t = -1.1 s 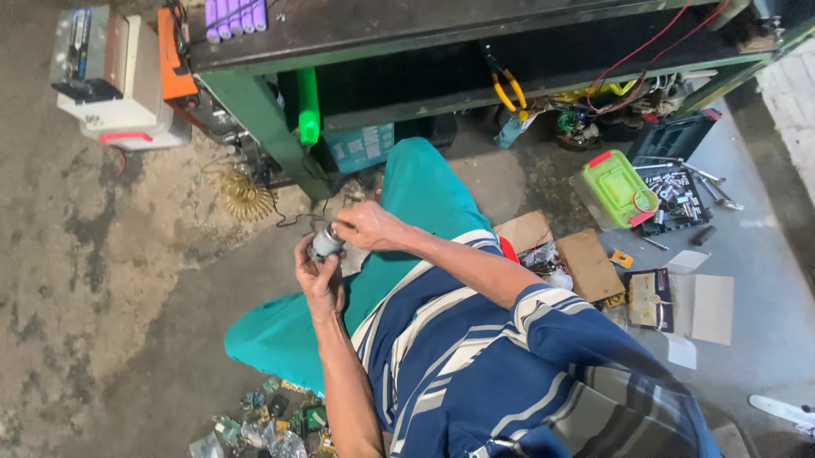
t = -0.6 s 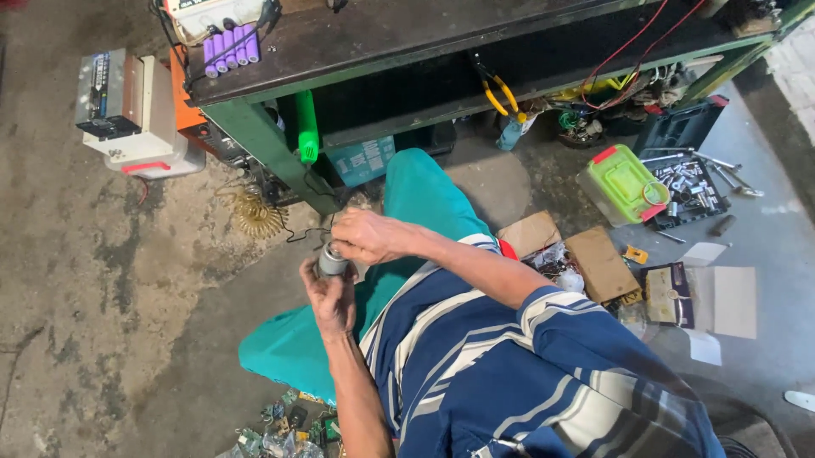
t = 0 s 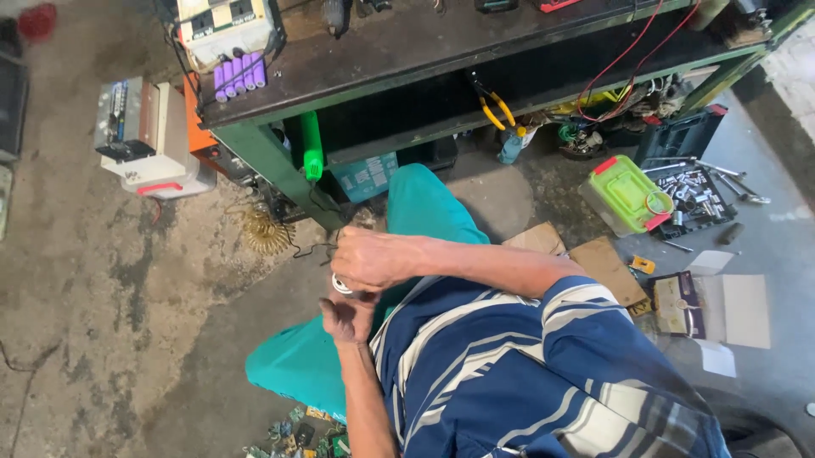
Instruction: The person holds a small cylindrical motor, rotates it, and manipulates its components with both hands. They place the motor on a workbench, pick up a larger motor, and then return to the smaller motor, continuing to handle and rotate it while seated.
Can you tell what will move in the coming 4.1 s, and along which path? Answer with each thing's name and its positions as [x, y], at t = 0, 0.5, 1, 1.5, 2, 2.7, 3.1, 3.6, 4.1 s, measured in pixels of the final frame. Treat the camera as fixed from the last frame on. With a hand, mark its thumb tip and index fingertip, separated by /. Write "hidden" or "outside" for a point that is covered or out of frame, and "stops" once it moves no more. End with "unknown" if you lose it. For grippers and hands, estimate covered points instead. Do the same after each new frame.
small silver cylindrical motor: [343, 282] [343, 277] [348, 275] [352, 278] [360, 273] [352, 278] [361, 274] [364, 276] [350, 287]
left hand: [328, 297]/[336, 266] [350, 295]/[329, 276] [343, 291]/[337, 275] [343, 291]/[342, 274] [353, 292]/[342, 272] [351, 292]/[337, 273] [359, 294]/[341, 271] [350, 288]/[355, 274] [330, 288]/[370, 275]
right hand: [341, 283]/[347, 273] [351, 264]/[369, 263] [363, 254]/[357, 254] [365, 265]/[375, 262] [376, 255]/[394, 258] [365, 265]/[373, 262] [376, 256]/[389, 258] [374, 258]/[388, 260] [347, 274]/[366, 269]

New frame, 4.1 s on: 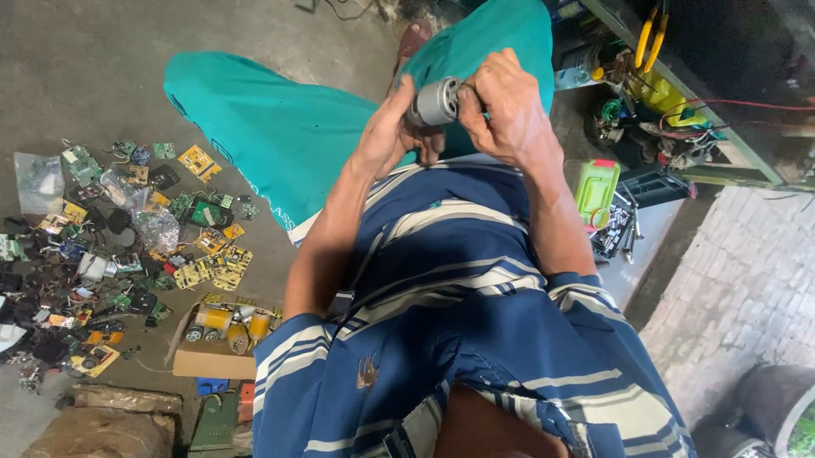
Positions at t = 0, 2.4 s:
left hand: [410, 81]/[452, 106] [463, 19]/[481, 21]
right hand: [465, 90]/[483, 103] outside

